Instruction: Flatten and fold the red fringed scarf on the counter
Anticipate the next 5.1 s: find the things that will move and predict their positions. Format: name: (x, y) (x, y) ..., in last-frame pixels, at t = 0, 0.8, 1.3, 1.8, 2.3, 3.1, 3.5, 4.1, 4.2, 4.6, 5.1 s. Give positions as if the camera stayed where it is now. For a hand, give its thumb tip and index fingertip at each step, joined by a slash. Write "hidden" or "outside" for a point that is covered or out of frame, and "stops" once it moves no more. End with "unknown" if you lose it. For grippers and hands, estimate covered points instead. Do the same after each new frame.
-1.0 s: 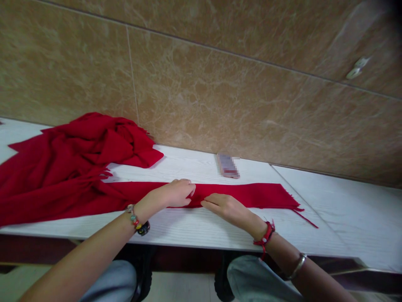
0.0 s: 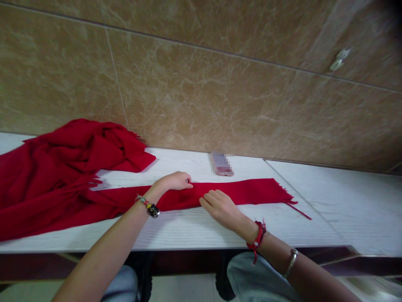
red fringed scarf: (188, 196) (205, 179) (260, 167) (259, 184) (265, 184) (256, 187) (255, 189) (226, 190) (223, 190) (218, 191) (217, 193)
left hand: (191, 187)/(191, 188) (213, 166)/(216, 164) (276, 155)/(284, 154) (269, 174)/(273, 173) (269, 195)/(268, 180) (248, 200)/(251, 190) (259, 193)/(253, 178) stops
right hand: (204, 203)/(204, 206) (230, 187)/(225, 190) (306, 175)/(296, 173) (292, 190)/(282, 186) (290, 191)/(280, 185) (297, 189)/(281, 184) (263, 182)/(258, 174) (261, 181)/(258, 169) (258, 184)/(254, 174) (275, 186)/(267, 177) (265, 188)/(258, 177)

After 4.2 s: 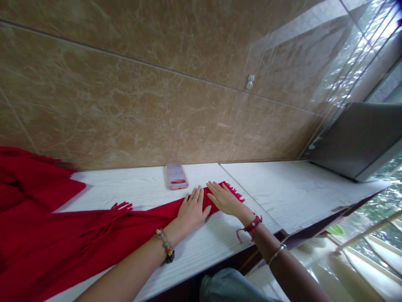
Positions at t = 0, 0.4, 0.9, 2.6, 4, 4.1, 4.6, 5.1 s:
red fringed scarf: (177, 210) (175, 210) (171, 214) (100, 249) (97, 260) (97, 259) (122, 246) (128, 243)
right hand: (210, 194)/(207, 184) (226, 192)/(220, 184) (217, 196)/(211, 186) (160, 226)/(151, 217) (165, 238)/(158, 238) (165, 237)/(158, 238) (155, 241)/(152, 239) (139, 243)/(135, 221)

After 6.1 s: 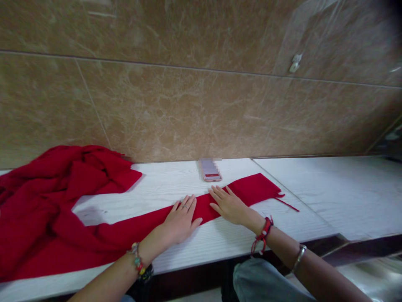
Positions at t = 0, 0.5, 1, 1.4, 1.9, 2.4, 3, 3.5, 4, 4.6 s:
red fringed scarf: (173, 216) (172, 214) (176, 211) (179, 205) (177, 201) (176, 203) (177, 205) (157, 210) (148, 213) (151, 215)
left hand: (201, 219)/(196, 200) (201, 217)/(197, 200) (212, 213)/(208, 197) (219, 206)/(216, 191) (218, 206)/(215, 190) (209, 207)/(204, 192) (170, 218)/(172, 197) (123, 214)/(129, 206) (86, 224)/(100, 217) (87, 247)/(84, 222)
right hand: (211, 205)/(208, 192) (265, 186)/(256, 182) (236, 189)/(231, 179) (254, 186)/(248, 181) (269, 184)/(261, 181) (213, 200)/(209, 186) (216, 201)/(211, 190) (176, 221)/(169, 209) (182, 215)/(174, 212) (188, 223)/(176, 213)

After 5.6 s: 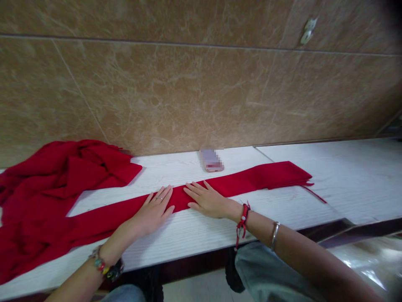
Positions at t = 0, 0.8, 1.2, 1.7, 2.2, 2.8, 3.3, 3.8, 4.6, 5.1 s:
red fringed scarf: (177, 199) (180, 195) (175, 195) (179, 193) (183, 196) (170, 202) (157, 208) (145, 211) (139, 214) (135, 218)
left hand: (173, 207)/(173, 190) (207, 199)/(202, 184) unknown
right hand: (187, 205)/(183, 190) (229, 188)/(222, 180) (280, 172)/(270, 168) (246, 171)/(238, 159) (228, 194)/(220, 182) (178, 210)/(174, 194) (178, 210)/(174, 194) (160, 204)/(157, 193) (155, 214)/(151, 215) (162, 226)/(149, 222)

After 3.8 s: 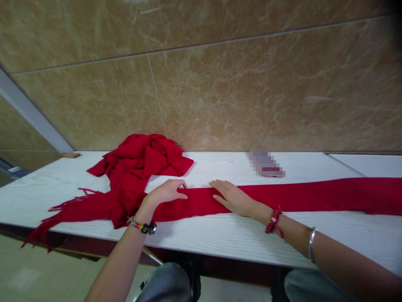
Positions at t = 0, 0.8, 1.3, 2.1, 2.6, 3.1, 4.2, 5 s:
red fringed scarf: (201, 200) (199, 202) (197, 204) (216, 200) (227, 198) (237, 193) (218, 202) (213, 203)
left hand: (187, 197)/(187, 191) (160, 203)/(168, 204) (161, 221)/(168, 215) (216, 207)/(210, 188) (220, 210)/(215, 190) (268, 206)/(260, 188) (212, 210)/(208, 192) (200, 210)/(200, 194)
right hand: (215, 197)/(210, 186) (216, 205)/(209, 205) (223, 218)/(209, 211) (232, 209)/(223, 191) (303, 202)/(291, 196) (319, 192)/(310, 180) (256, 203)/(246, 189) (228, 218)/(216, 198)

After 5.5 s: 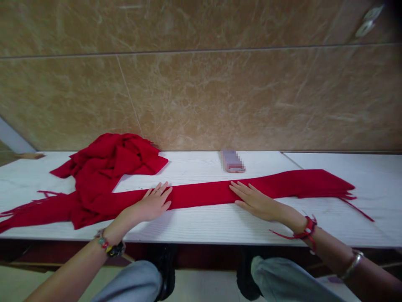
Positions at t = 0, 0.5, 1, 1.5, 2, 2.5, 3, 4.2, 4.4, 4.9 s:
red fringed scarf: (192, 195) (201, 192) (204, 191) (204, 192) (203, 192) (206, 192) (209, 192) (204, 196) (211, 193) (215, 190)
left hand: (172, 201)/(173, 189) (210, 202)/(213, 195) (201, 193)/(210, 194) (200, 193)/(206, 196) (200, 204)/(207, 204) (235, 207)/(238, 193) (214, 201)/(217, 187) (218, 187)/(222, 181) (232, 184)/(234, 182) (235, 182)/(237, 182)
right hand: (234, 202)/(227, 187) (242, 197)/(234, 192) (247, 198)/(238, 194) (250, 197)/(243, 195) (251, 202)/(243, 198) (265, 202)/(255, 186) (242, 206)/(236, 185) (250, 203)/(243, 202) (247, 201)/(242, 201) (246, 197)/(247, 200)

